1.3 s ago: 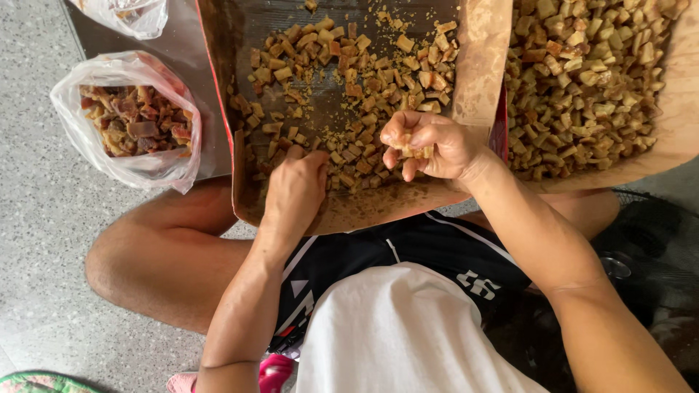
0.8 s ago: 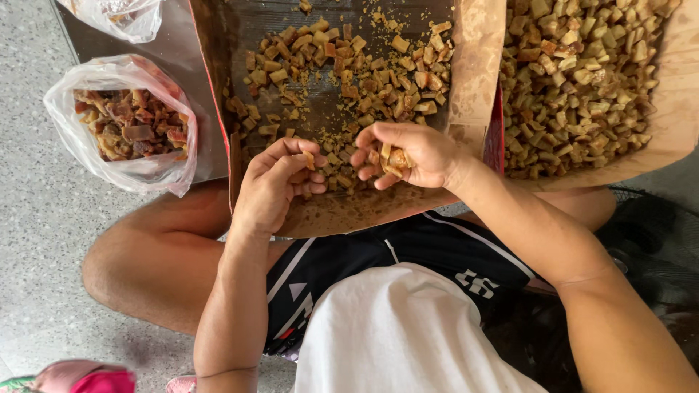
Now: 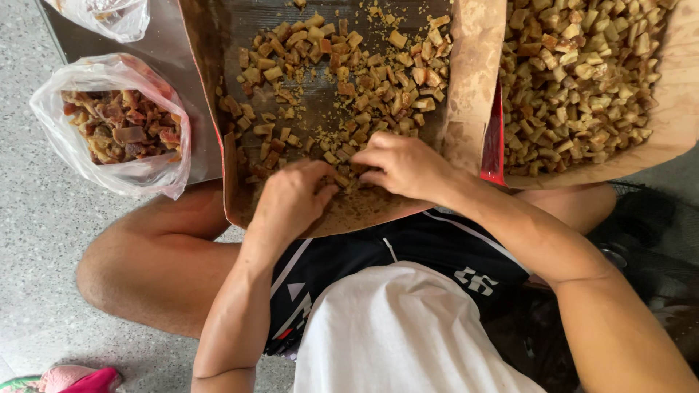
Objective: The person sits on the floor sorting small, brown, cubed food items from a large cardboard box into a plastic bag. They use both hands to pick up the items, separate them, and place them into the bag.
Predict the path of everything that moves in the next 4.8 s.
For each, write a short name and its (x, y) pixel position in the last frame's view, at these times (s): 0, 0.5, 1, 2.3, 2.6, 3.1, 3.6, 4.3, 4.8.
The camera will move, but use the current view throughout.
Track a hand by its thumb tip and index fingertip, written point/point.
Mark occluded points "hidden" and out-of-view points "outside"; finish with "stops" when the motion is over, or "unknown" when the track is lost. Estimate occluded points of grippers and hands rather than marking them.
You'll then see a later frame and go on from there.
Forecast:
handful of brown food cubes: (382, 161) (375, 163) (426, 144) hidden hidden hidden hidden hidden hidden
handful of brown food cubes: hidden hidden hidden (325, 138) (321, 129) (314, 113) (307, 97) (316, 106) (335, 119)
left hand: (331, 186)/(329, 171) (351, 176)/(345, 159) (354, 173)/(367, 161) (202, 137)/(196, 93) (192, 136)/(189, 95) (187, 131)/(186, 91) (187, 129)/(189, 91) (185, 128)/(187, 93) (195, 127)/(192, 94)
right hand: (368, 176)/(357, 159) (376, 137)/(362, 146) (435, 112)/(416, 116) (323, 144)/(316, 138) (301, 173)/(303, 155) (283, 143)/(285, 120) (289, 122)/(294, 104) (309, 90)/(299, 99) (320, 136)/(318, 130)

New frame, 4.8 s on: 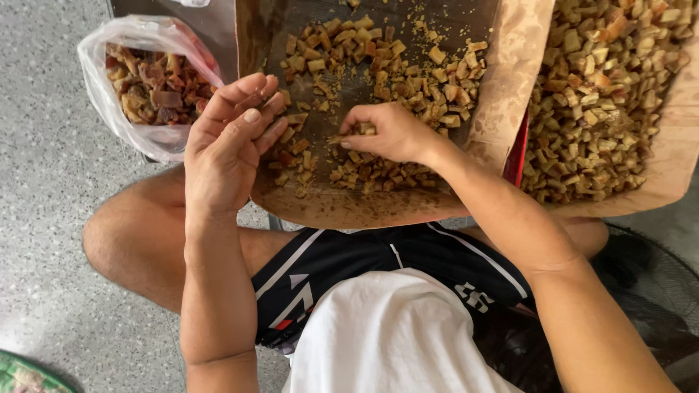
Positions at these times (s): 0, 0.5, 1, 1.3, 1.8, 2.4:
handful of brown food cubes: (366, 129) (433, 135) (582, 91) (616, 88) hidden hidden
left hand: (253, 113)/(255, 82) (254, 117)/(262, 87) (322, 165)/(316, 170) (323, 162)/(313, 167) (239, 120)/(222, 115) (229, 114)/(221, 109)
right hand: (349, 143)/(347, 137) (442, 122)/(428, 138) (559, 97)/(576, 93) (596, 90)/(612, 80) (336, 171)/(328, 165) (317, 132)/(313, 120)

